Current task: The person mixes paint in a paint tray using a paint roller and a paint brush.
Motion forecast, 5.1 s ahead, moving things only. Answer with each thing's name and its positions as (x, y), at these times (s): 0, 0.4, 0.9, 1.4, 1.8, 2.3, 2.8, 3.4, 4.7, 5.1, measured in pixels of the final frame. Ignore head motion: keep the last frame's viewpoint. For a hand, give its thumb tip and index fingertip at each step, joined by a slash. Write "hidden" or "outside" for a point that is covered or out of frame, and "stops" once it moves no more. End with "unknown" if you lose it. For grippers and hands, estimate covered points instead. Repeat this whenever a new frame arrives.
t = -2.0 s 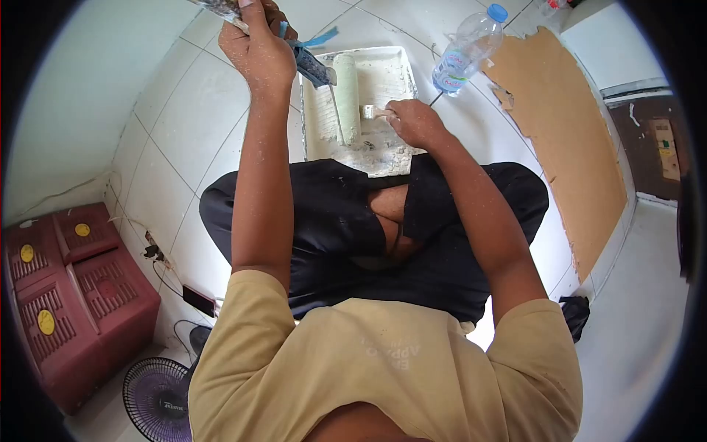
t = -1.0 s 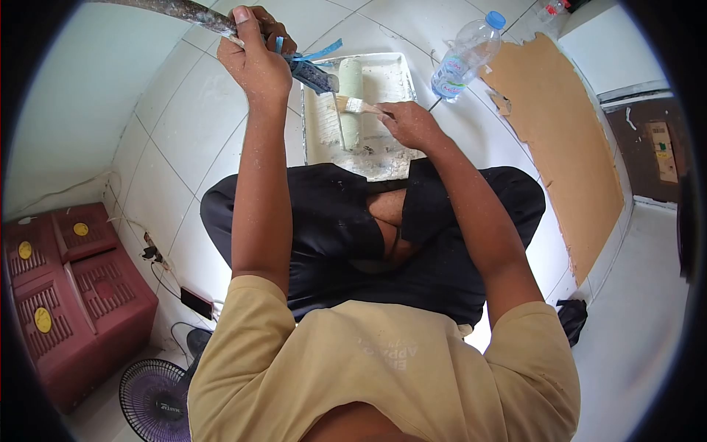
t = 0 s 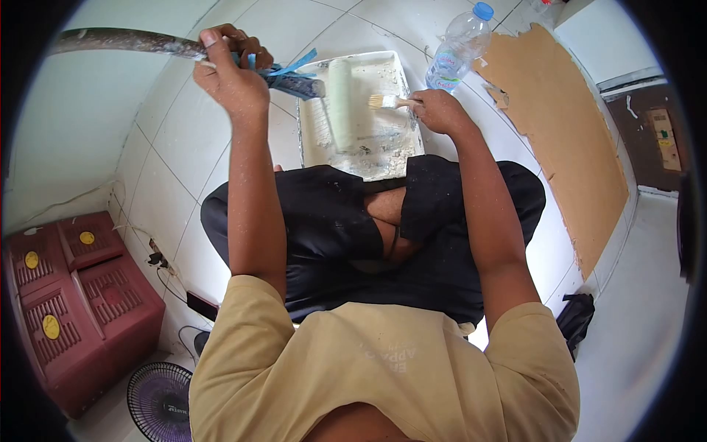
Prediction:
paint roller on long pole: (340, 99) (320, 83) (320, 98) (312, 97) (309, 107) (297, 124) (288, 130) (289, 129) (293, 107) (301, 99)
wooden-handled paint brush: (397, 102) (389, 65) (425, 109) (432, 111) (424, 99) (456, 91) (412, 108) (409, 108) (458, 88) (425, 110)
left hand: (208, 32)/(240, 38) (138, 70)/(194, 45) (241, 13)/(262, 27) (229, 11)/(248, 25) (264, 4)/(273, 28) (275, 4)/(280, 26) (263, 3)/(270, 26) stops
right hand: (412, 107)/(410, 102) (407, 76)/(408, 69) (448, 107)/(449, 99) (449, 121)/(449, 106) (442, 89)/(441, 87) (466, 72)/(463, 68) (416, 109)/(416, 102) (410, 109)/(413, 104) (433, 78)/(437, 85) (479, 72)/(461, 80)

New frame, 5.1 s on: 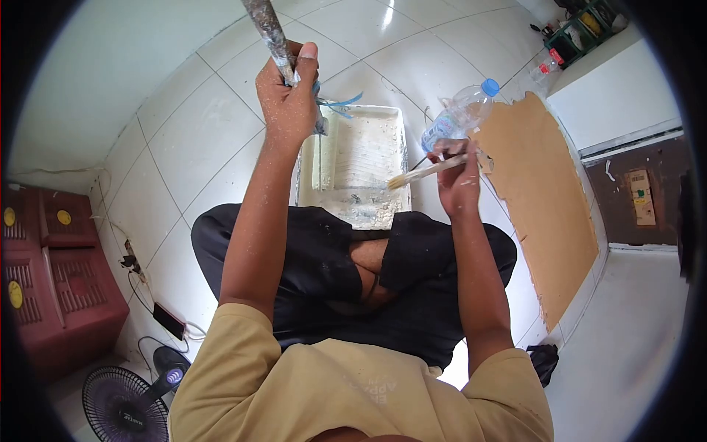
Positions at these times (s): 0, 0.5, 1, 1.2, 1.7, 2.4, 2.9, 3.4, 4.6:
wooden-handled paint brush: (423, 172) (398, 169) (402, 189) (395, 179) (407, 181) (410, 160) (404, 188) (393, 120) (400, 137)
left hand: (312, 45)/(311, 70) (312, 44)/(313, 64) (302, 43)/(303, 64) (300, 44)/(301, 64) (293, 46)/(296, 65) (290, 45)/(294, 66) (295, 46)/(298, 64) (297, 44)/(299, 62) (278, 43)/(284, 59)
right hand: (477, 144)/(460, 150) (418, 147)/(408, 160) (425, 151)/(418, 170) (422, 147)/(411, 165) (414, 159)/(414, 173) (420, 155)/(418, 157) (407, 170)/(402, 154) (402, 121)/(400, 117) (408, 139)/(410, 144)

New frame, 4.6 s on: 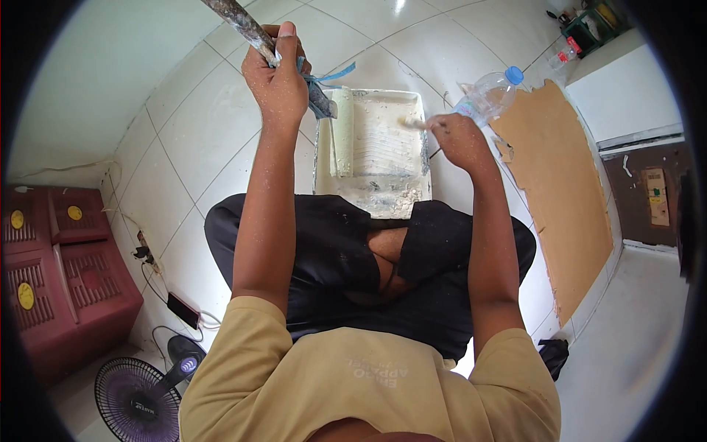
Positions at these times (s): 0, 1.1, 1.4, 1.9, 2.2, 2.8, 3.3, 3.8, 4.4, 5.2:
paint roller on long pole: (342, 131) (333, 137) (312, 148) (300, 162) (306, 158) (313, 147) (311, 138) (233, 124) (185, 136) (193, 140)
wooden-handled paint brush: (421, 124) (412, 119) (410, 108) (406, 115) (397, 109) (404, 107) (404, 110) (372, 112) (342, 109) (328, 102)
left hand: (290, 26)/(296, 43) (296, 25)/(298, 41) (294, 24)/(299, 43) (298, 23)/(298, 37) (301, 26)/(300, 43) (296, 27)/(297, 50) (284, 28)/(287, 52) (85, 84)/(134, 63) (73, 152)/(105, 112) (66, 157)/(92, 125)
right hand: (429, 127)/(431, 131) (416, 120)/(421, 125) (417, 110)/(419, 113) (412, 130)/(411, 118) (406, 130)/(404, 113) (412, 132)/(409, 110) (406, 128)/(407, 111) (383, 124)/(379, 109) (353, 119)/(346, 108) (333, 111)/(326, 103)

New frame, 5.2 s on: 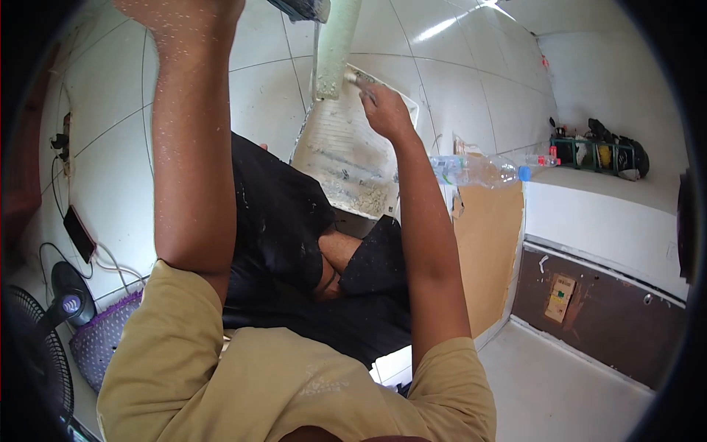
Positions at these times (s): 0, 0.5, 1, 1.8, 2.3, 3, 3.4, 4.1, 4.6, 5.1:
paint roller on long pole: (336, 42) (320, 64) (337, 68) (370, 81) (361, 84) (339, 88) (332, 84) (322, 84) (368, 75) (363, 68)
wooden-handled paint brush: (361, 85) (350, 142) (380, 120) (355, 145) (353, 135) (361, 129) (372, 129) (356, 125) (367, 112) (375, 116)
right hand: (361, 97)/(356, 84) (368, 152)/(355, 141) (387, 133)/(385, 121) (371, 153)/(364, 144) (360, 149)/(352, 134) (369, 149)/(364, 134) (376, 144)/(372, 132) (366, 134)/(360, 125) (366, 126)/(363, 122) (377, 125)/(372, 120)

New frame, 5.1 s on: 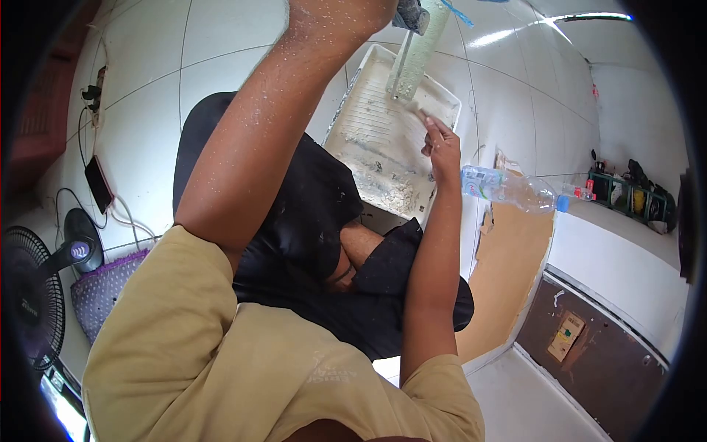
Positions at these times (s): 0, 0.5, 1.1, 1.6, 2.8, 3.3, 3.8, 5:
paint roller on long pole: (418, 50) (396, 56) (384, 62) (407, 65) (410, 72) (448, 89) (482, 120) (495, 96)
wooden-handled paint brush: (420, 114) (379, 137) (403, 148) (403, 130) (434, 156) (411, 143) (396, 156) (441, 195)
right hand: (421, 123)/(416, 117) (405, 137)/(398, 133) (418, 167)/(408, 159) (419, 144)/(409, 137) (437, 176)/(437, 164) (417, 171)/(419, 153) (408, 176)/(408, 162) (459, 222)/(448, 237)

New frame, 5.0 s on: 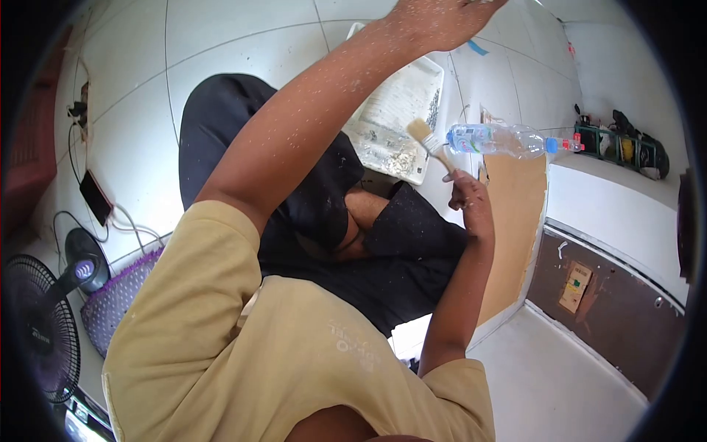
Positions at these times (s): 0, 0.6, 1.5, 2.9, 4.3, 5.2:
paint roller on long pole: (473, 44) outside outside (391, 70) (417, 97) (412, 90)
wooden-handled paint brush: (436, 148) (423, 157) (437, 154) (451, 92) (467, 157) (458, 143)
left hand: outside (520, 6)/(489, 6) (525, 9)/(493, 13) outside (474, 19)/(458, 14) (464, 1)/(446, 5)
right hand: (458, 171)/(449, 188) (439, 153)/(450, 172) (457, 154)/(470, 170) (454, 117)/(447, 127) (492, 181)/(478, 192) (479, 162)/(469, 161)

